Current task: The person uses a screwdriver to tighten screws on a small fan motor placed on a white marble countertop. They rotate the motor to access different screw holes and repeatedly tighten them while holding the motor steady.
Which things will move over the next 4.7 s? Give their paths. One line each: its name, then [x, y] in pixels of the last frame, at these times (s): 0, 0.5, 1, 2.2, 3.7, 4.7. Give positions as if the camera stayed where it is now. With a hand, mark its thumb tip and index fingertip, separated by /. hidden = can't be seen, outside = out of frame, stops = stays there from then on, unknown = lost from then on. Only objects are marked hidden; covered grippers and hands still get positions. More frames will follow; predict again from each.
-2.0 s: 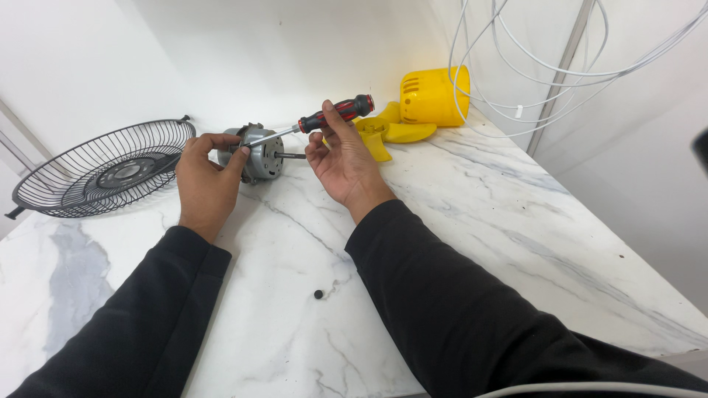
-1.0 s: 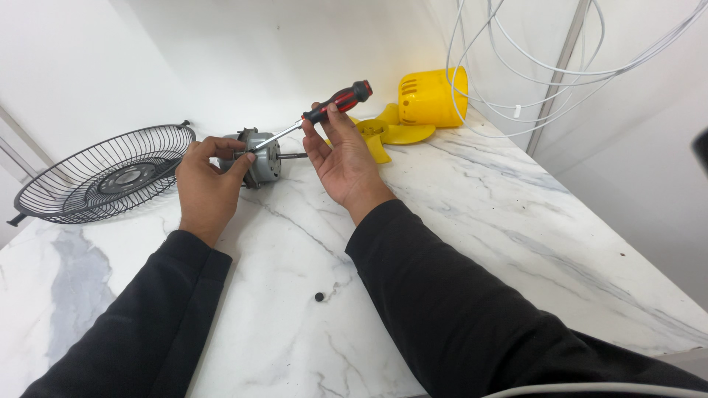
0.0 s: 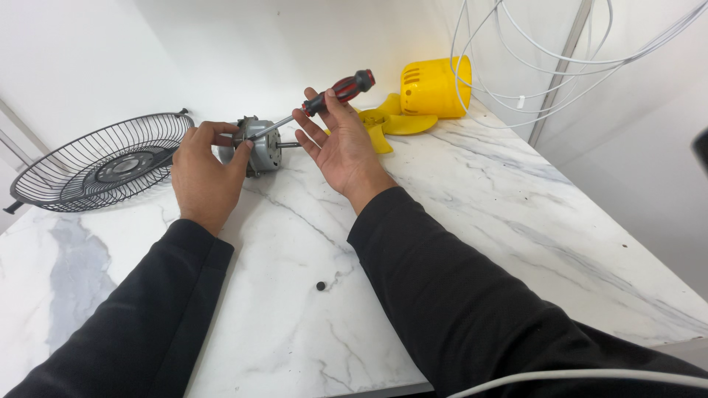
red and black screwdriver: [315, 105] [317, 117] [317, 119] [314, 126] [318, 131] [315, 132]
left hand: [247, 144]/[233, 135] [246, 144]/[232, 139] [245, 139]/[232, 131] [240, 142]/[228, 134] [224, 143]/[220, 133] [219, 142]/[215, 126]
right hand: [330, 91]/[329, 96] [327, 86]/[320, 103] [317, 96]/[319, 112] [317, 102]/[319, 122] [339, 103]/[338, 115] [335, 103]/[333, 114]

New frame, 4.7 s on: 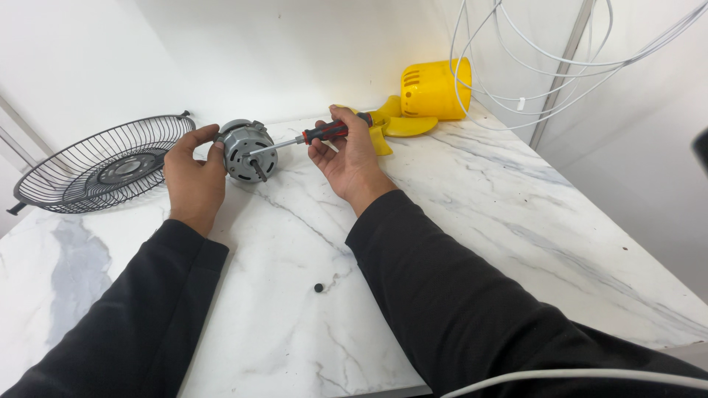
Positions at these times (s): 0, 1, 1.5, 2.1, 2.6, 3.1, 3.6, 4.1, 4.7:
gray metal fan motor: [247, 151] [248, 150] [247, 150] [238, 146] [236, 145] [236, 147] [235, 143] [255, 147] [251, 145]
red and black screwdriver: [315, 135] [315, 129] [313, 118] [314, 115] [313, 115] [313, 116] [311, 109] [305, 116] [316, 113]
left hand: [220, 145]/[216, 129] [221, 143]/[218, 135] [247, 148]/[219, 130] [225, 134]/[208, 147] [215, 134]/[203, 132] [239, 149]/[204, 127] [253, 157]/[200, 135] [270, 164]/[231, 130] [242, 157]/[223, 133]
right hand: [335, 106]/[333, 117] [334, 110]/[334, 115] [334, 106]/[336, 110] [335, 113]/[344, 108] [332, 112]/[341, 106] [332, 109]/[338, 105] [332, 101]/[326, 102] [318, 102]/[321, 105] [316, 93]/[332, 91]

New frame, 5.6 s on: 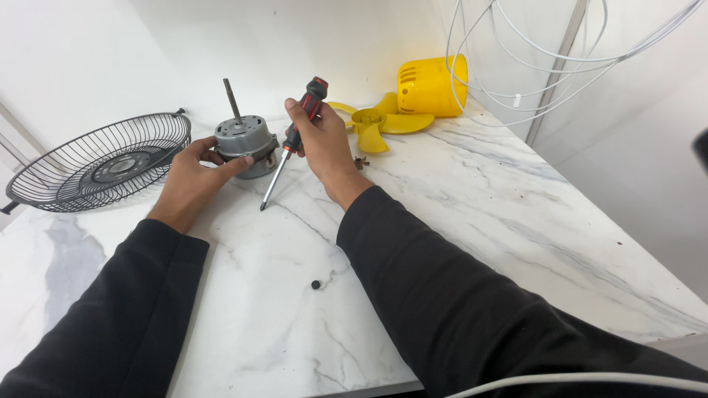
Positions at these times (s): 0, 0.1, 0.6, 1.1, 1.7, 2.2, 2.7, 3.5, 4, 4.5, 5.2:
red and black screwdriver: [295, 135] [301, 137] [309, 134] [310, 124] [291, 114] [300, 119] [299, 123] [295, 117] [284, 127] [308, 118] [309, 118]
left hand: [247, 163]/[219, 144] [231, 154]/[216, 149] [223, 167]/[215, 154] [232, 176]/[220, 159] [236, 177]/[223, 161] [234, 174]/[225, 158] [240, 158]/[228, 159] [242, 151]/[229, 153] [240, 151]/[229, 154] [225, 153]/[219, 149] [220, 149]/[215, 145]
right hand: [288, 101]/[292, 119] [299, 99]/[299, 120] [326, 89]/[317, 115] [296, 120]/[323, 105] [271, 121]/[286, 92] [273, 110]/[298, 88] [276, 137]/[298, 99] [264, 105]/[287, 104] [258, 121]/[289, 103] [283, 97]/[295, 116] [285, 105]/[295, 105]

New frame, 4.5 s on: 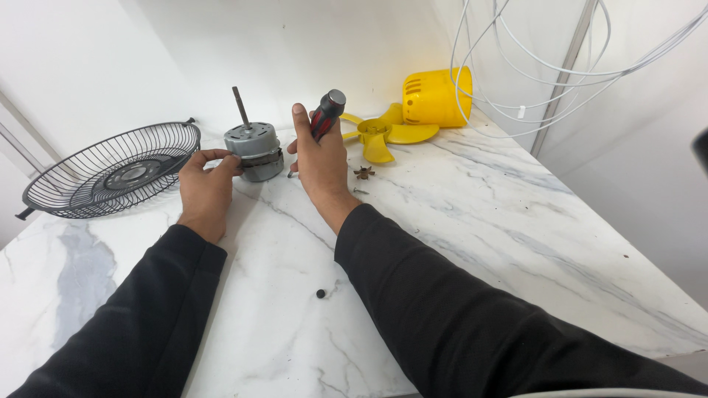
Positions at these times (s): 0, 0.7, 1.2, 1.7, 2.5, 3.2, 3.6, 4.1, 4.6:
red and black screwdriver: [317, 127] [318, 127] [302, 118] [296, 113] [284, 101] [275, 96] [279, 98] [287, 108] [287, 107]
right hand: [294, 107]/[305, 124] [295, 114]/[305, 114] [288, 96]/[282, 109] [278, 90]/[273, 101] [253, 96]/[271, 94] [242, 98]/[266, 86] [248, 108]/[277, 74] [261, 113]/[280, 86] [259, 110]/[276, 85]

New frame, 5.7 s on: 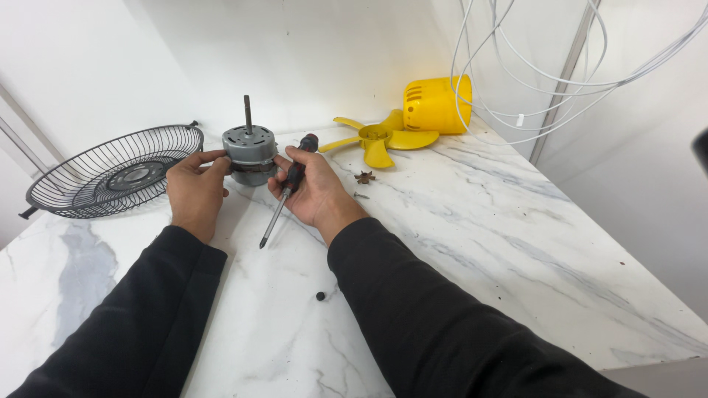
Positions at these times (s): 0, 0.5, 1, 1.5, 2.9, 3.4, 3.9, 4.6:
left hand: [226, 160]/[225, 155] [233, 162]/[225, 158] [235, 163]/[233, 160] [230, 163]/[231, 164] [228, 167]/[230, 169] [230, 166]/[233, 161] stops

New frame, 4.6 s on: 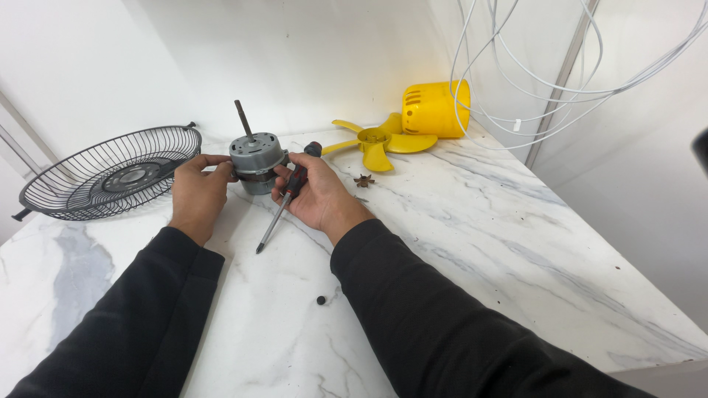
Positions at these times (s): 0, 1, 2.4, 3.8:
left hand: [229, 166]/[229, 162] [225, 164]/[225, 163] [226, 168]/[230, 164] [280, 143]/[273, 143]

